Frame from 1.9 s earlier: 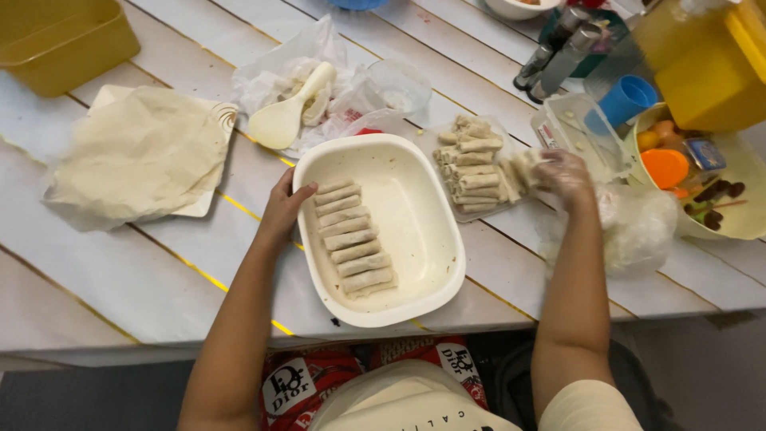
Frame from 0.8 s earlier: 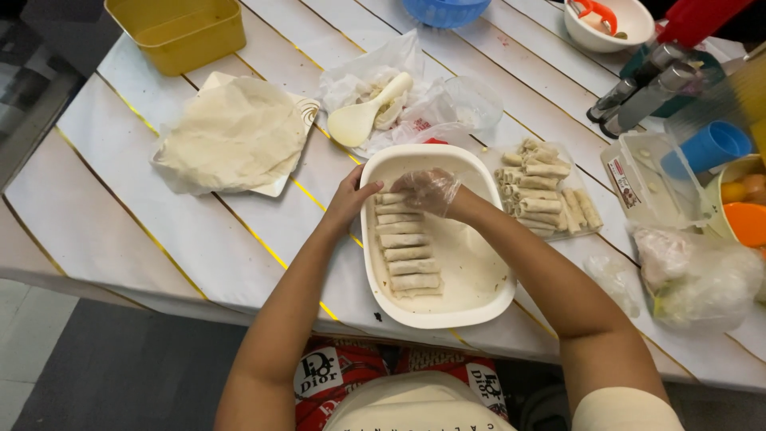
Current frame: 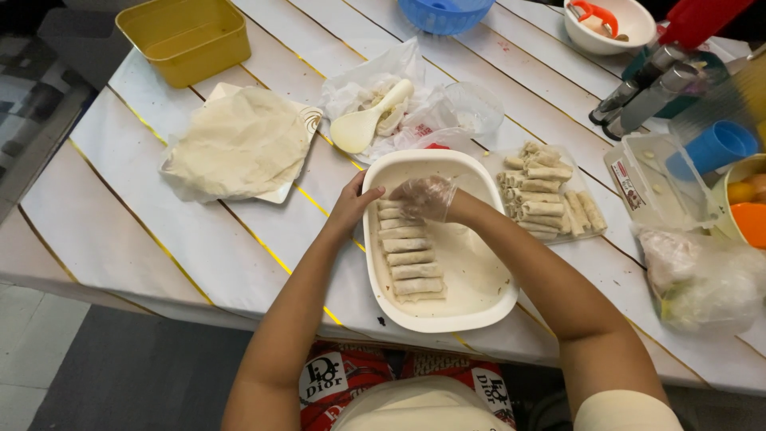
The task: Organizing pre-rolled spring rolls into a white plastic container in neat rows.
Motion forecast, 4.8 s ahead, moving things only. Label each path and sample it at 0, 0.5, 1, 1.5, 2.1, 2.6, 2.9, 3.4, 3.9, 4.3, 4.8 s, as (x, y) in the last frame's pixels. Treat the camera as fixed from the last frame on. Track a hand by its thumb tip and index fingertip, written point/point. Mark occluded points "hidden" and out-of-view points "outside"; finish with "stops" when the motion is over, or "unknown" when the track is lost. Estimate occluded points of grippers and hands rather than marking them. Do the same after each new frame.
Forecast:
small bunch of spring rolls: (582, 212) (580, 208) (579, 205) (586, 199) (584, 198) (572, 161) (461, 161) (397, 181) (395, 184) (397, 195) (397, 195)
left hand: (388, 188)/(383, 168) (376, 188)/(374, 171) (380, 187)/(377, 170) (379, 189)/(376, 169) (383, 188)/(379, 169) (388, 196)/(391, 186) (396, 203)/(403, 194) (361, 171)/(368, 159) (363, 175)/(371, 164) (368, 178)/(375, 167) (368, 178)/(375, 167)
right hand: (402, 208)/(390, 196) (515, 144)/(527, 129) (573, 211)/(588, 199) (567, 214)/(585, 195) (576, 213)/(592, 195) (569, 173)/(581, 154) (470, 177)/(466, 144) (403, 199)/(386, 181) (400, 197)/(385, 180) (421, 228)/(419, 210) (412, 284)/(408, 274)

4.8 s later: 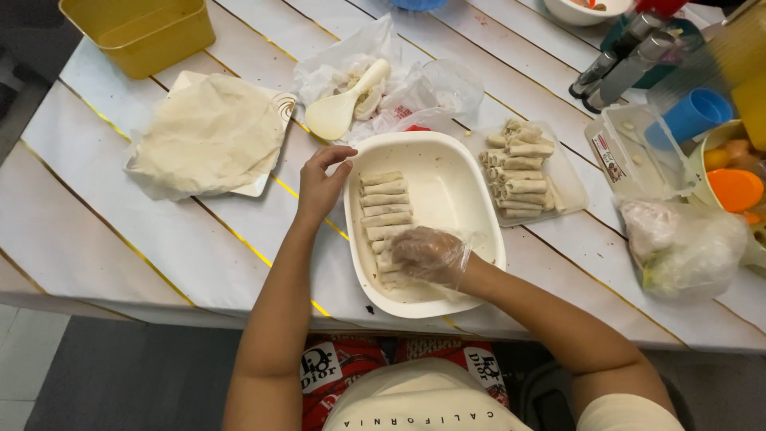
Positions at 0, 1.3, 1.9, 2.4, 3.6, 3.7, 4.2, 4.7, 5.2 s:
pale spring rolls: (554, 195) (554, 195) (553, 188) (553, 186) (393, 250) (391, 242) stops
right hand: (400, 269)/(396, 260) (557, 195)/(557, 177) (538, 201)/(546, 172) (550, 201)/(543, 178) (410, 255)/(396, 239) (410, 246)/(398, 227) (418, 238)/(406, 221) (422, 245)/(419, 231) (494, 198)/(492, 176)

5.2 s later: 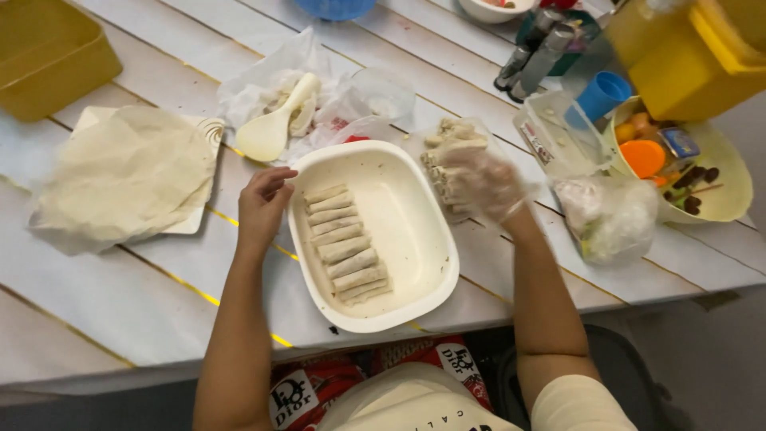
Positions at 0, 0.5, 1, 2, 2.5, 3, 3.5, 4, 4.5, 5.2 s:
pale spring roll: hidden (494, 184) (492, 179) (389, 212) (335, 231) (334, 244) (337, 242) (330, 236) (338, 229) (338, 229)
right hand: (436, 194)/(431, 174) (488, 195)/(487, 173) (493, 189)/(487, 172) (392, 218)/(385, 203) (347, 227)/(336, 217) (339, 229)/(333, 221) (355, 248)/(350, 234) (334, 247)/(320, 247) (373, 196)/(360, 179) (467, 202)/(468, 181)

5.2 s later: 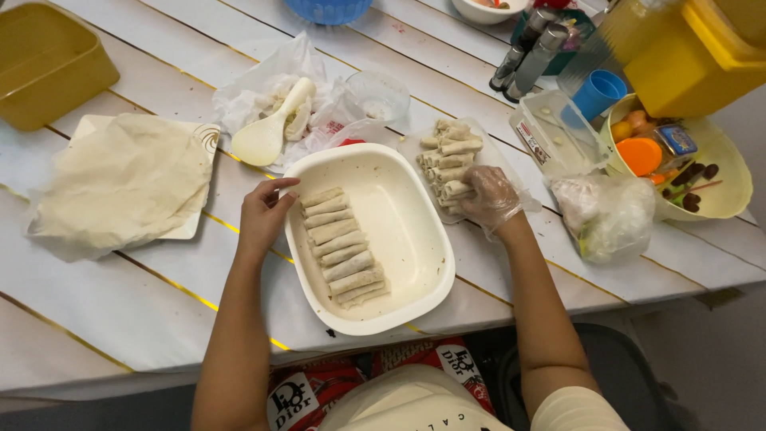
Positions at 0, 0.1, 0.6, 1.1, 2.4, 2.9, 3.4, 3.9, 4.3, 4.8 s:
pale spring roll: (458, 188) (458, 188) (461, 183) (323, 210) stops
small bunch of spring rolls: (460, 148) (460, 148) (460, 148) (460, 148) (460, 148) (456, 146) (456, 155) (381, 164) (317, 182) (322, 191)
right hand: (463, 203)/(463, 182) (464, 204)/(464, 181) (459, 193)/(470, 177) (339, 222)/(333, 203) (344, 195)/(332, 185) (458, 169)/(451, 146) (462, 172)/(458, 154) (383, 175)/(375, 153) (325, 205)/(315, 189) (325, 201)/(321, 191)

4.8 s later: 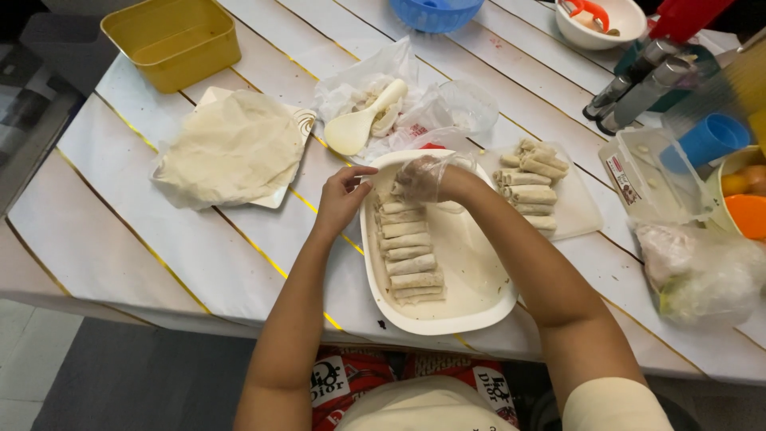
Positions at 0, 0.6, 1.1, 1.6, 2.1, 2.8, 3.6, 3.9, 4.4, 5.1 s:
small bunch of spring rolls: (397, 188) (400, 202) stops
pale spring roll: (533, 194) (533, 194) (533, 194) (533, 194) (532, 197) (528, 207) (421, 243) (401, 255) (405, 255) (404, 245)
left hand: (370, 185)/(377, 170) (379, 191)/(382, 181) (382, 195)/(383, 180) (375, 191)/(381, 178) stops
right hand: (399, 198)/(396, 188) (414, 219)/(398, 199) (410, 276)/(399, 260) (432, 255)/(422, 239) (533, 227)/(535, 199) (536, 224)/(537, 198) (428, 256)/(426, 240) (411, 271)/(410, 253) (416, 268)/(410, 245) (421, 245)/(407, 227)

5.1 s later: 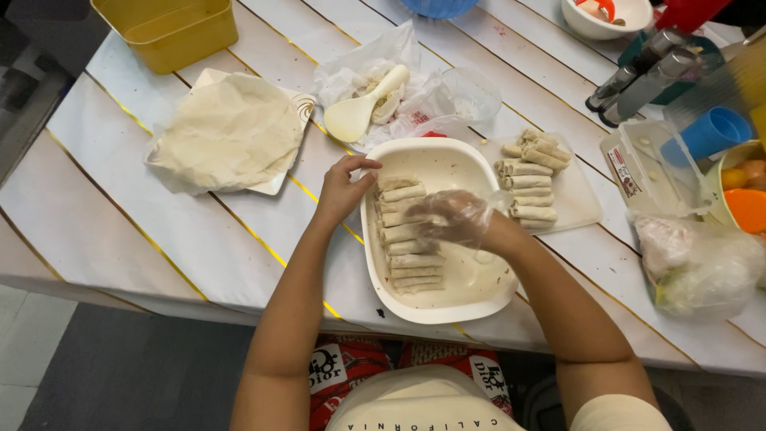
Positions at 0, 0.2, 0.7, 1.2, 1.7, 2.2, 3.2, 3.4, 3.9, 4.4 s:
pale spring roll: (534, 213) (534, 213) (529, 214) (525, 214) (532, 223) (505, 202) (403, 208) stops
right hand: (421, 232)/(407, 214) (436, 245)/(429, 222) (504, 211)/(502, 182) (524, 238)/(532, 208) (529, 244)/(534, 220) (503, 224)/(500, 190) (418, 211)/(406, 194) (421, 209)/(409, 194) (414, 212)/(405, 198) (414, 218)/(405, 198)

